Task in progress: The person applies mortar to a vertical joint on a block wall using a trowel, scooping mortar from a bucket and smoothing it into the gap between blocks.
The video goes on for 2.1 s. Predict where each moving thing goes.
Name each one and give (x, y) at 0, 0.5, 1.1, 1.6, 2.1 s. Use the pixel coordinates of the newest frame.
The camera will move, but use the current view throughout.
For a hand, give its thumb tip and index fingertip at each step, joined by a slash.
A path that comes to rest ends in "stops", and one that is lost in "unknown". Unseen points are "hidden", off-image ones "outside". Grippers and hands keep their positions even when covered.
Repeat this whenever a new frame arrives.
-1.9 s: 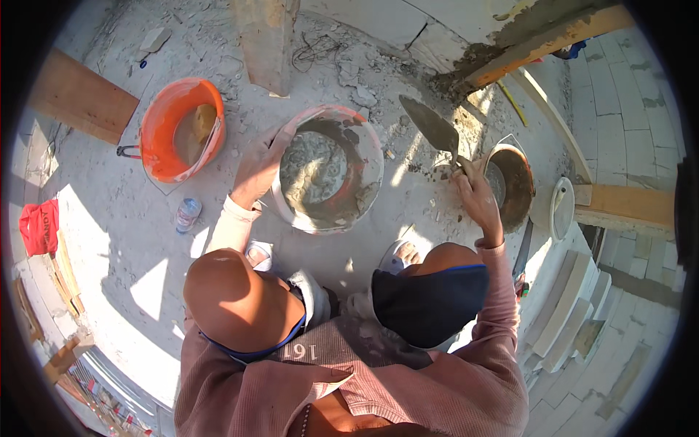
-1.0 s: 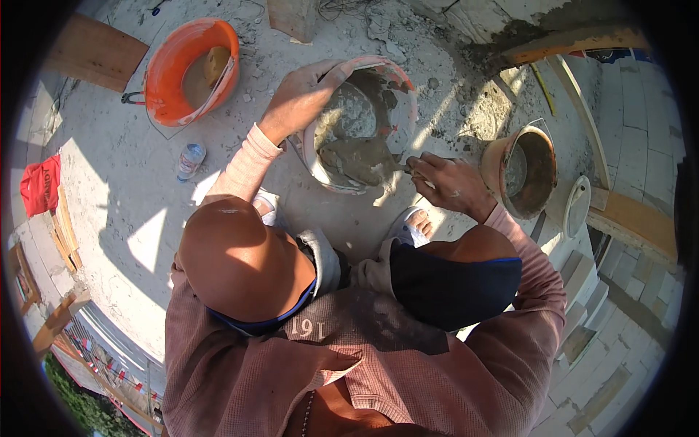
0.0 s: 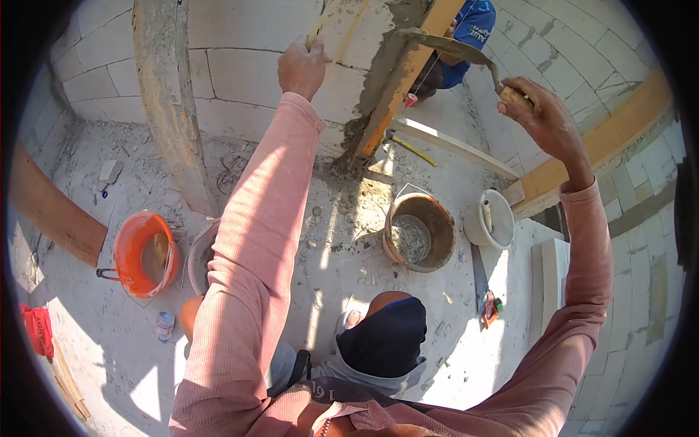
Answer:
steel trowel with wooden handle: (470, 55) hidden hidden outside hidden
yellowish flexible hose: (347, 35) (216, 75) (237, 87) (240, 81) (273, 78)
left hand: (329, 41)/(315, 49) (197, 15)/(199, 12) (214, 20)/(218, 19) (216, 25)/(222, 20) (245, 47)/(241, 33)
right hand: (502, 107)/(506, 89) outside outside outside outside

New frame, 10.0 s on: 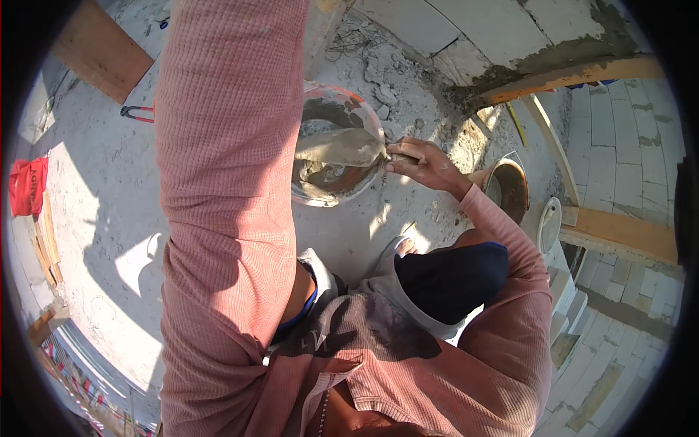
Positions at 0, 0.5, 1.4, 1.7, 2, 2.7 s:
steel trowel with wooden handle: (355, 149) (528, 64) (585, 24) (530, 34) (539, 29) (552, 19)
right hand: (389, 170)/(385, 151) (532, 119)/(533, 106) (591, 44)/(587, 57) (537, 60)/(530, 68) (552, 59)/(555, 62) (553, 44)/(543, 50)

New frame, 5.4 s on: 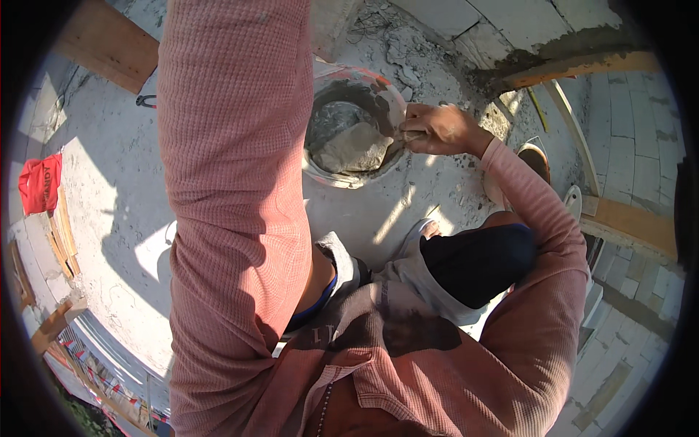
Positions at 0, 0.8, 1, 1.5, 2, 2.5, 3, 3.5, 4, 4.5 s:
steel trowel with wooden handle: (363, 146) (428, 109) (522, 72) hidden hidden hidden (614, 30) (594, 25) (579, 26) hidden
right hand: (414, 143)/(407, 130) (432, 148)/(440, 133) (514, 125)/(520, 114) unknown

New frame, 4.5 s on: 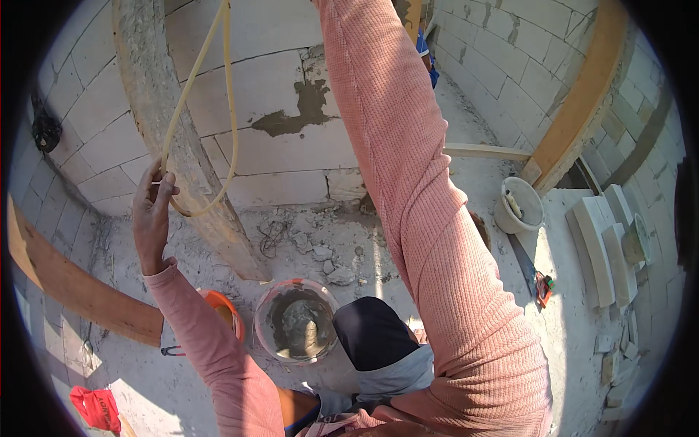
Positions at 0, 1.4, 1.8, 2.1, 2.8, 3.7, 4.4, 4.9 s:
steel trowel with wooden handle: hidden (371, 95) (366, 143) (354, 148) hidden (365, 76) (372, 147) hidden
yellowish flexible hose: (228, 182) (218, 187) (221, 186) (227, 186) (213, 189) (221, 186) (216, 190) (225, 187)
left hand: (168, 176)/(162, 159) (157, 173)/(151, 153) (154, 170)/(147, 148) (157, 172)/(151, 149) (148, 186)/(143, 171) (157, 176)/(152, 158) (148, 181)/(143, 161) (171, 172)/(166, 153)
right hand: outside (366, 113)/(367, 124) (359, 159)/(356, 171) (351, 149)/(336, 160) outside (356, 92)/(350, 100) (364, 155)/(353, 164) outside

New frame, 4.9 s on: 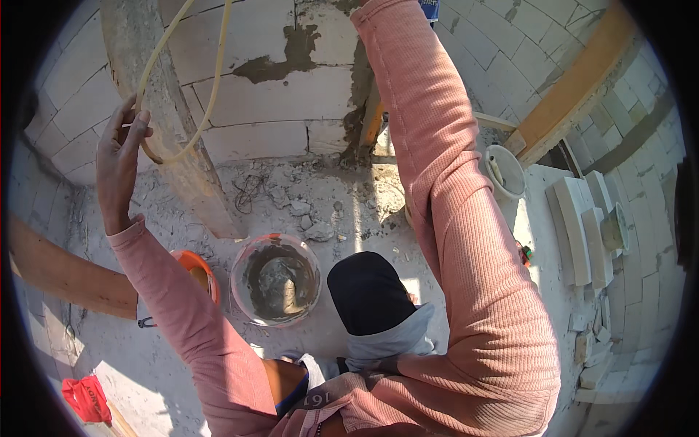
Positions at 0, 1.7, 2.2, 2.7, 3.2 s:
steel trowel with wooden handle: hidden (293, 283) (317, 219) outside outside
yellowish flexible hose: (201, 129) hidden (188, 118) (182, 85) (194, 88)
right hand: outside (323, 276)/(323, 263) (346, 246)/(346, 227) outside outside

